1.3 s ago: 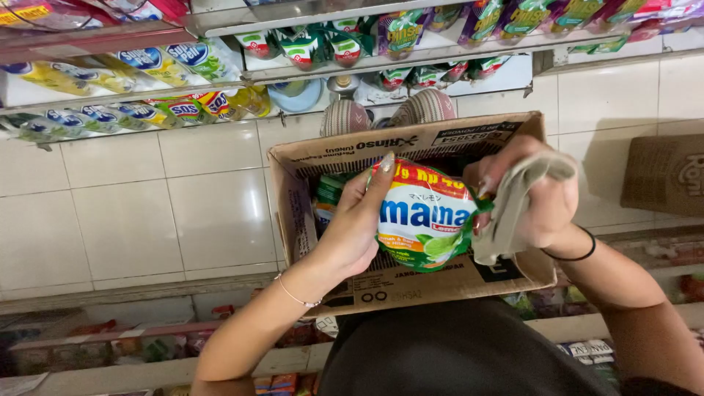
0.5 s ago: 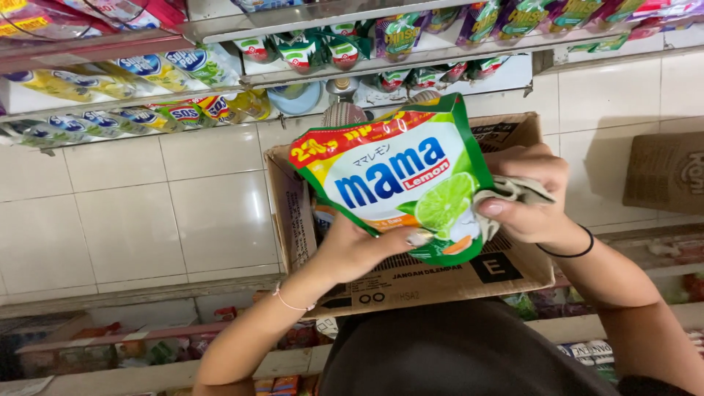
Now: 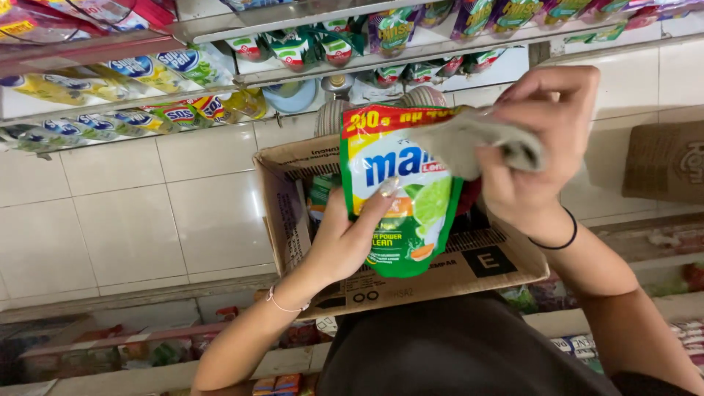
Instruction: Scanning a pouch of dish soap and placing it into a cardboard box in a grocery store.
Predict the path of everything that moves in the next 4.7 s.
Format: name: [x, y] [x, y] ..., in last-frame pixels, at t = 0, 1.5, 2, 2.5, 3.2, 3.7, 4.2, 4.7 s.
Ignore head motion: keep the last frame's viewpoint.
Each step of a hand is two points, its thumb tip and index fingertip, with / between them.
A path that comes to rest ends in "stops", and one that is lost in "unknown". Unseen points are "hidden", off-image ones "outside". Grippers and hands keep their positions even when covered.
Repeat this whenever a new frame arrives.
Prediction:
green Mama Lemon dish soap pouch: [401, 189] [358, 158] [404, 111] [381, 172] [368, 162] [456, 78] [431, 92] [451, 133]
beige cloth: [479, 145] [441, 172] [459, 190] [466, 231] [379, 194] [447, 150] [433, 162] [544, 66]
left hand: [391, 192]/[400, 185] [347, 182]/[347, 158] [415, 184]/[353, 97] [342, 183]/[369, 158] [346, 178]/[359, 174] [406, 124]/[426, 105] [376, 121]/[402, 105] [411, 108]/[449, 59]
right hand: [481, 128]/[492, 107] [412, 219]/[430, 142] [437, 180]/[459, 176] [425, 241]/[446, 199] [383, 169]/[399, 167] [473, 128]/[492, 126] [423, 142]/[452, 142] [524, 46]/[559, 33]

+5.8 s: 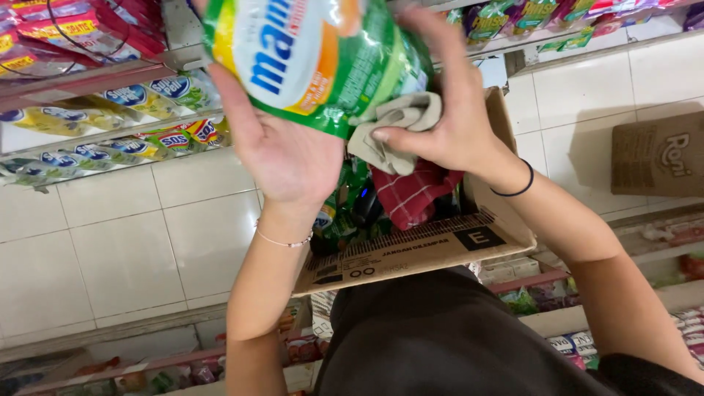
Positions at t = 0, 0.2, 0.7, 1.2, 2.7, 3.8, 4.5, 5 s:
green Mama Lemon dish soap pouch: [317, 57] [342, 58] [339, 46] [344, 52] [414, 80] [349, 59] [345, 55] [349, 52]
beige cloth: [394, 130] [430, 112] [406, 132] [437, 69] [521, 34] [437, 68] [427, 117] [405, 152]
left hand: [214, 75]/[261, 25] [352, 112]/[358, 68] [337, 75]/[367, 48] [327, 72]/[375, 49] [388, 97]/[409, 79] [311, 56]/[352, 29] [342, 62]/[358, 41] [345, 66]/[357, 42]
right hand: [381, 129]/[429, 15] [405, 108]/[423, 16] [390, 120]/[444, 87] [428, 53]/[453, 45] outside [427, 53]/[454, 41] [404, 101]/[430, 93] [375, 134]/[402, 123]

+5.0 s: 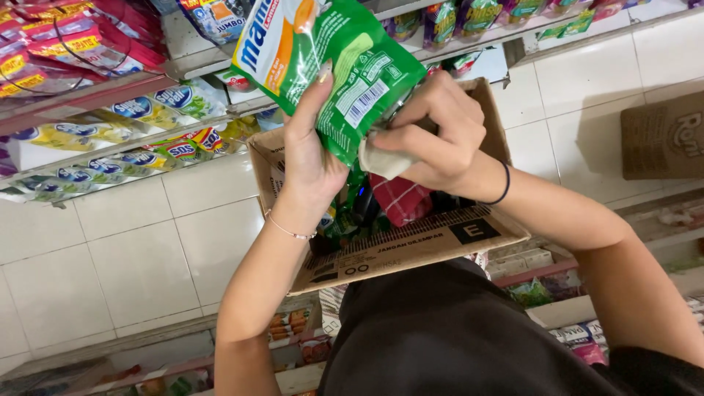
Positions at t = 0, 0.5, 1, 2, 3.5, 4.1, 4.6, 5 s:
green Mama Lemon dish soap pouch: [324, 64] [318, 65] [305, 65] [314, 63] [341, 101] [339, 95] [322, 120] [352, 120]
beige cloth: [385, 156] [432, 91] [396, 158] [388, 151] [411, 186] [395, 169] [399, 137] [434, 96]
left hand: [322, 77]/[332, 53] [315, 78]/[330, 53] [312, 83]/[317, 58] [356, 109]/[333, 81] [356, 110]/[333, 64] [328, 127]/[383, 52] [310, 162]/[330, 37] [325, 146]/[382, 57]
right hand: [355, 141]/[379, 128] [418, 83]/[438, 69] [366, 125]/[358, 98] [361, 130]/[403, 109] [388, 164]/[405, 149] [370, 168]/[393, 140] [380, 129]/[405, 107] [414, 92]/[438, 79]

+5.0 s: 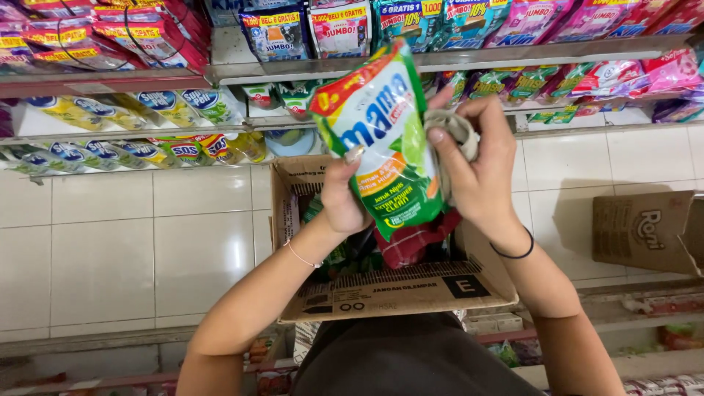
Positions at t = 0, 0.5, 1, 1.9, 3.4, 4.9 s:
green Mama Lemon dish soap pouch: [382, 143] [407, 148] [432, 197] [321, 131] [338, 126] [324, 109]
beige cloth: [453, 137] [414, 210] [493, 129] [353, 247] [345, 237] [345, 237]
red checked cloth: [409, 242] [409, 242] [409, 242] [409, 242] [383, 254] [406, 241]
left hand: [358, 160]/[415, 95] [358, 121]/[439, 123] [428, 149]/[462, 191] [225, 110]/[354, 74] [251, 104]/[383, 78] [239, 92]/[358, 65]
right hand: [435, 131]/[458, 124] [397, 213]/[425, 186] [470, 104]/[507, 105] [395, 222]/[398, 200] [393, 252]/[362, 212] [448, 242]/[428, 205]

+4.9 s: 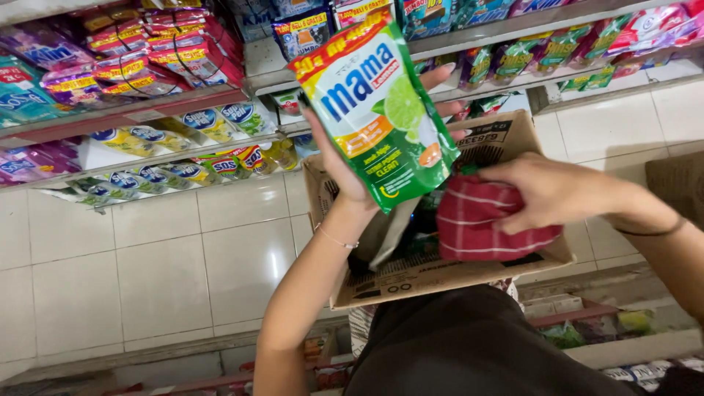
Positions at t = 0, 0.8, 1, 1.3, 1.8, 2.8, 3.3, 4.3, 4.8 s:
green Mama Lemon dish soap pouch: [376, 112] [431, 174] [406, 87] [391, 118] [396, 112] [412, 83] [437, 126] [406, 119] [397, 107]
red checked cloth: [489, 220] [449, 72] [436, 149] [468, 68] [467, 88] [462, 116] [479, 50] [461, 84] [461, 112]
left hand: [298, 108]/[404, 67] [384, 134]/[419, 104] [407, 80]/[423, 38] [355, 116]/[396, 67] [373, 125]/[389, 49] [415, 108]/[414, 44] [417, 130]/[420, 52] [404, 115]/[402, 59] [382, 111]/[383, 29]
right hand: [503, 230]/[475, 196] [414, 146]/[425, 114] [422, 204]/[413, 197] [433, 135]/[444, 105] [433, 148]/[447, 115] [431, 176]/[441, 156] [457, 104]/[462, 71] [443, 139]/[445, 110] [449, 171]/[445, 149]

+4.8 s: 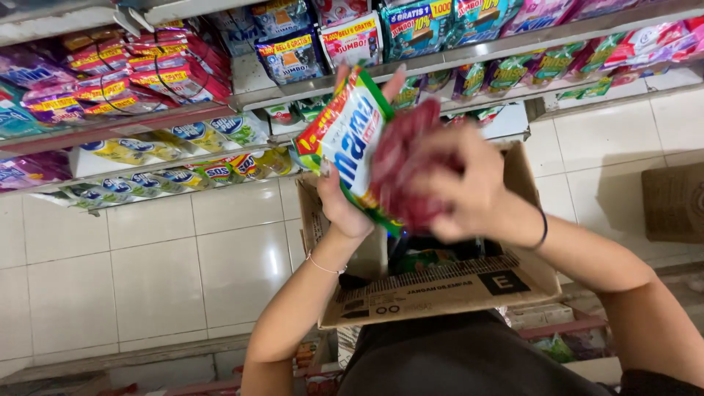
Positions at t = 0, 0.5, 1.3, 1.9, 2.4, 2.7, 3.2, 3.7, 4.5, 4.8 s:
green Mama Lemon dish soap pouch: [354, 148] [341, 143] [352, 142] [355, 144] [347, 158] [346, 158] [376, 120] [374, 142] [404, 117] [422, 178]
red checked cloth: [410, 167] [414, 177] [416, 211] [414, 176] [435, 135] [444, 171] [450, 151] [423, 140] [408, 181] [458, 115]
left hand: [328, 164]/[346, 61] [300, 162]/[331, 59] [287, 173]/[345, 56] [304, 150]/[363, 66] [262, 174]/[312, 77] [258, 170]/[328, 78] [338, 125]/[366, 102] [328, 133]/[375, 100] [396, 139]/[426, 85] [401, 156]/[432, 132]
right hand: [415, 207]/[412, 184] [416, 223]/[418, 197] [426, 273]/[425, 246] [417, 198]/[430, 174] [421, 168]/[445, 127] [418, 184]/[404, 115] [458, 147]/[478, 150] [410, 174]/[435, 144] [406, 218]/[414, 200] [421, 148]/[455, 118]

